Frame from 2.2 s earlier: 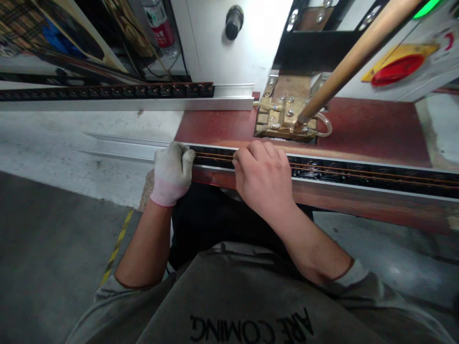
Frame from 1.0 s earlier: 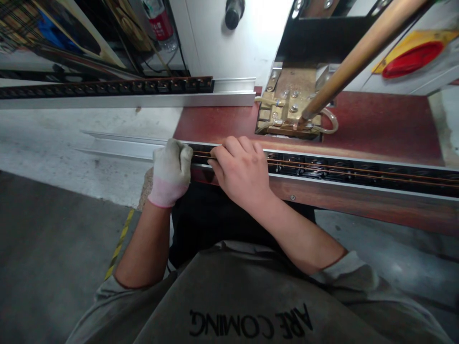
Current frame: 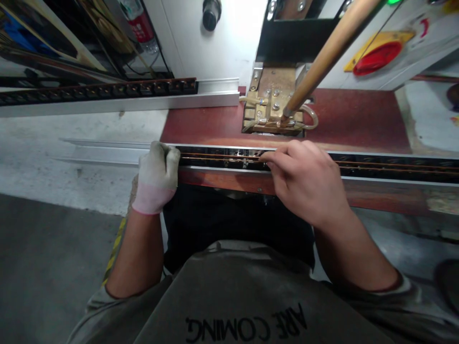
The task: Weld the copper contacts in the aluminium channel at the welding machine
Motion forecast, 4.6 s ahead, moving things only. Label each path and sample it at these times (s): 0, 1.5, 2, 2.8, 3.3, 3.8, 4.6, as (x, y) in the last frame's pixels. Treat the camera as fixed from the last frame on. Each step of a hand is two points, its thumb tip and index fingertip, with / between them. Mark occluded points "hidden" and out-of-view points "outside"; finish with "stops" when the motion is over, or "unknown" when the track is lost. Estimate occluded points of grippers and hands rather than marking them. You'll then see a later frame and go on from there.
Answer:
aluminium channel with copper contacts: (269, 161) (285, 162) (282, 161) (282, 162) (273, 163) (270, 164) (265, 164)
left hand: (176, 150)/(170, 157) (183, 154)/(172, 158) (177, 156)/(170, 158) (177, 156)/(172, 159) (178, 157)/(173, 159) (179, 159)/(176, 162) (179, 161)/(172, 164)
right hand: (272, 163)/(259, 162) (294, 173)/(299, 163) (275, 173)/(279, 163) (255, 168)/(251, 162) (233, 169)/(231, 159) (235, 168)/(232, 162) (218, 166)/(214, 161)

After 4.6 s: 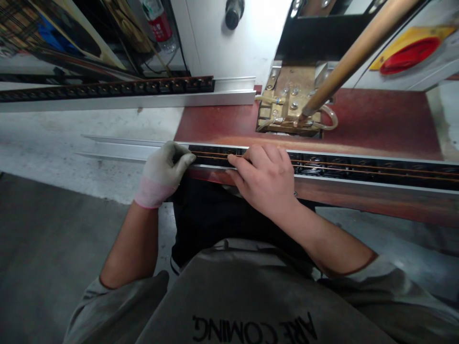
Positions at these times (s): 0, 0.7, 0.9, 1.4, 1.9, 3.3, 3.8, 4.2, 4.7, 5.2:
aluminium channel with copper contacts: (280, 163) (283, 164) (282, 163) (278, 163) (276, 164) (276, 163) (296, 162) (265, 157) (285, 159) (244, 157)
left hand: (192, 156)/(186, 159) (191, 154)/(186, 157) (190, 154)/(186, 157) (192, 155)/(181, 156) (189, 155)/(185, 155) (195, 160)/(185, 143) (269, 179)/(259, 149) (183, 166)/(174, 147) (280, 179)/(273, 147) (184, 161)/(177, 148)
right hand: (232, 163)/(227, 158) (256, 169)/(258, 164) (257, 168)/(259, 167) (244, 169)/(242, 164) (245, 168)/(243, 163) (283, 185)/(297, 149) (298, 187)/(329, 147) (335, 180)/(364, 141) (294, 178)/(316, 145) (328, 175)/(358, 138)

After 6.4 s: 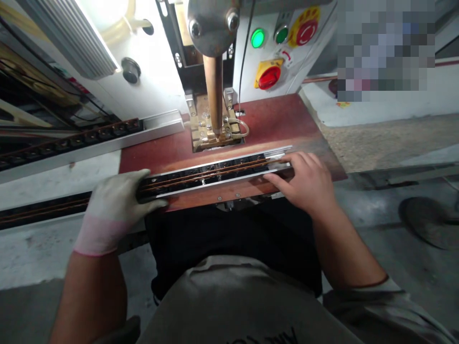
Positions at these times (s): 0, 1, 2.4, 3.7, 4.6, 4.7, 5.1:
aluminium channel with copper contacts: (165, 183) (162, 188) (133, 186) (130, 180) (128, 180) stops
thin brazing rod: hidden hidden (278, 65) (300, 100) (276, 81) (289, 102) (270, 97)
left hand: (172, 195)/(158, 171) (230, 183)/(222, 160) (220, 184)/(209, 153) (222, 172)/(214, 145) (225, 169)/(209, 153) (228, 168)/(209, 157) (223, 171)/(207, 150)
right hand: (263, 173)/(278, 165) (256, 176)/(270, 172) (243, 123)/(249, 131) (254, 118)/(277, 139) (217, 160)/(249, 160) stops

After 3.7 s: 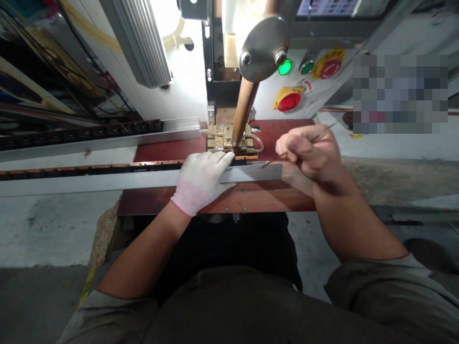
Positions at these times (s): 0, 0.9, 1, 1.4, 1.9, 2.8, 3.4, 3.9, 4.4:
aluminium channel with copper contacts: (143, 176) (143, 175) (141, 175) (139, 175) (142, 173) (157, 173) (158, 174) (160, 173) (154, 175)
thin brazing rod: (326, 130) (305, 109) (315, 129) (296, 121) (248, 105) (268, 145) (285, 113) (289, 109) (269, 129)
left hand: (232, 182)/(229, 155) (236, 180)/(222, 161) (239, 180)/(221, 165) (233, 181)/(220, 159) (237, 182)/(217, 159) (227, 167)/(219, 159) (229, 168)/(219, 160) (238, 182)/(218, 158) (223, 176)/(217, 159)
right hand: (282, 140)/(296, 161) (235, 171)/(264, 176) (235, 170)/(264, 176) (235, 169)/(263, 174) (237, 162)/(265, 172) (230, 193)/(229, 185) (242, 164)/(245, 167) (245, 153)/(245, 157) (229, 184)/(232, 187)

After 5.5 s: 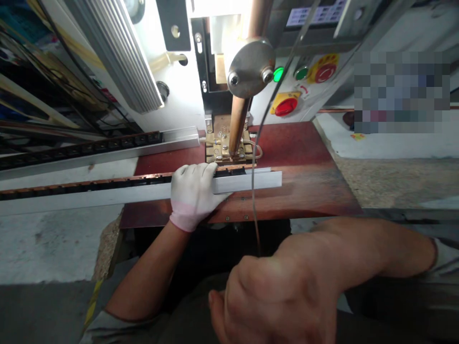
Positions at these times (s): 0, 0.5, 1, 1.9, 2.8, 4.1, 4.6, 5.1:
aluminium channel with copper contacts: (143, 189) (145, 189) (149, 187) (155, 178) (154, 176) (135, 178) (139, 178) (142, 177)
thin brazing rod: hidden (324, 129) (307, 112) (293, 115) (292, 115) (317, 44) (308, 53) (352, 128)
left hand: (235, 189)/(216, 167) (233, 188)/(217, 167) (234, 187)/(218, 168) (229, 185)/(210, 168) stops

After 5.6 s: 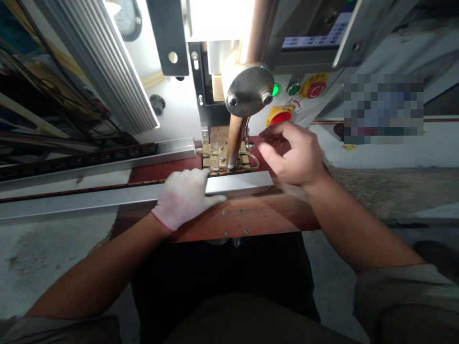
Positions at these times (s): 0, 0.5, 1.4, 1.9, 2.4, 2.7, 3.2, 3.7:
aluminium channel with copper contacts: (140, 193) (141, 193) (153, 186) (153, 187) (152, 186) (151, 188) (153, 200) (153, 196)
thin brazing rod: (248, 124) (257, 137) (275, 165) (276, 155) (278, 145) (272, 144) (292, 136) (289, 145)
left hand: (224, 196)/(205, 181) (218, 197)/(204, 180) (212, 178)/(217, 187) (211, 177)/(214, 187) (230, 213)/(227, 218) (218, 200)/(213, 187) (214, 203)/(202, 194) (218, 202)/(202, 190)

